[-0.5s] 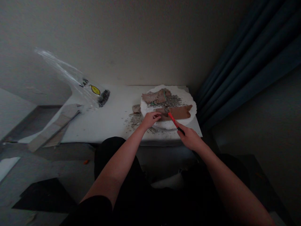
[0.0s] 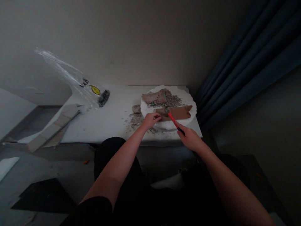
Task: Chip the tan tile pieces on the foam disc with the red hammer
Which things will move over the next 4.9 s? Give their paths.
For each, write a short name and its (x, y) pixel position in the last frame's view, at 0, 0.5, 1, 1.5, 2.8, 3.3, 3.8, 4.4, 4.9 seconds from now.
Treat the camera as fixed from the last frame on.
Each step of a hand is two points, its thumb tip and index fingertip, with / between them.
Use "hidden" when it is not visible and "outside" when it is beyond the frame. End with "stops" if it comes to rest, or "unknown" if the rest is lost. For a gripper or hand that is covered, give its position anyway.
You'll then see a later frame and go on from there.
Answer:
hammer with red and black handle: (174, 121) (175, 122) (174, 121) (169, 122) (170, 124) (170, 122) (169, 125) (177, 121) (177, 121)
left hand: (161, 118)/(161, 118) (162, 118)/(160, 119) (162, 118)/(160, 120) (162, 119)/(160, 120) (162, 120)/(160, 120) (150, 116)/(154, 113) (147, 127)/(145, 126) (141, 118)/(142, 115) (161, 118)/(161, 117)
right hand: (178, 132)/(175, 120) (179, 132)/(175, 120) (179, 132)/(174, 120) (175, 134)/(171, 121) (175, 137)/(171, 124) (175, 136)/(171, 123) (174, 137)/(170, 125) (181, 131)/(178, 121) (180, 131)/(177, 121)

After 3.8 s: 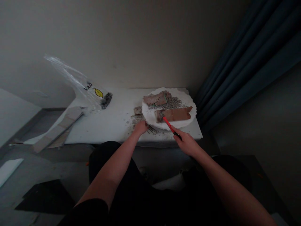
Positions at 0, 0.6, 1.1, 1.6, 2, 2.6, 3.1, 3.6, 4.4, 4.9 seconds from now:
hammer with red and black handle: (169, 125) (178, 122) (177, 122) (177, 121) (177, 121) (177, 121) (174, 120) (172, 123) (171, 123) (173, 120)
left hand: (148, 127)/(147, 126) (142, 118)/(143, 116) (162, 118)/(161, 118) (161, 119)/(161, 118) (161, 119)/(161, 118) (162, 119)/(162, 119) (162, 120)/(160, 113) stops
right hand: (175, 136)/(170, 125) (182, 131)/(178, 121) (181, 131)/(177, 121) (180, 132)/(177, 121) (180, 132)/(177, 121) (180, 131)/(177, 121) (178, 132)/(175, 120) (176, 134)/(172, 122) (176, 134)/(171, 122) (177, 133)/(174, 121)

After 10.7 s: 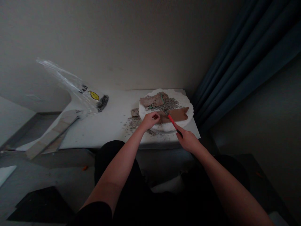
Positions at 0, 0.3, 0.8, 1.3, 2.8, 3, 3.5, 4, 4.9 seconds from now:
left hand: (158, 119)/(159, 118) (160, 121)/(161, 120) (161, 121)/(161, 121) (162, 121)/(160, 122) (152, 120)/(154, 119) (153, 121)/(155, 119) (153, 121)/(155, 119) (152, 121)/(155, 118) (144, 124)/(144, 123)
right hand: (178, 134)/(174, 122) (177, 134)/(174, 122) (178, 135)/(173, 122) (176, 134)/(172, 122) (173, 137)/(168, 125) (174, 136)/(170, 123) (173, 136)/(170, 124) (173, 138)/(170, 126) (177, 134)/(174, 123)

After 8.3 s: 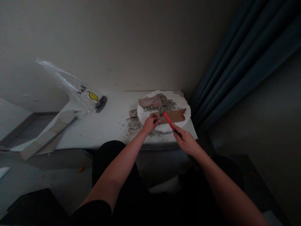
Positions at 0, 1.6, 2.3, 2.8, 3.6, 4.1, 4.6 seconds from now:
hammer with red and black handle: (171, 124) (170, 125) (177, 122) (176, 122) (176, 122) (176, 122) (172, 122)
left hand: (160, 121)/(159, 122) (146, 129)/(145, 127) (141, 122)/(139, 118) (162, 122)/(162, 120) (161, 121)/(162, 120) (161, 121)/(160, 122) (162, 121)/(160, 124)
right hand: (174, 134)/(171, 123) (174, 136)/(171, 124) (180, 131)/(177, 122) (179, 131)/(176, 122) (179, 132)/(175, 121) (179, 132)/(176, 122) (175, 135)/(172, 123)

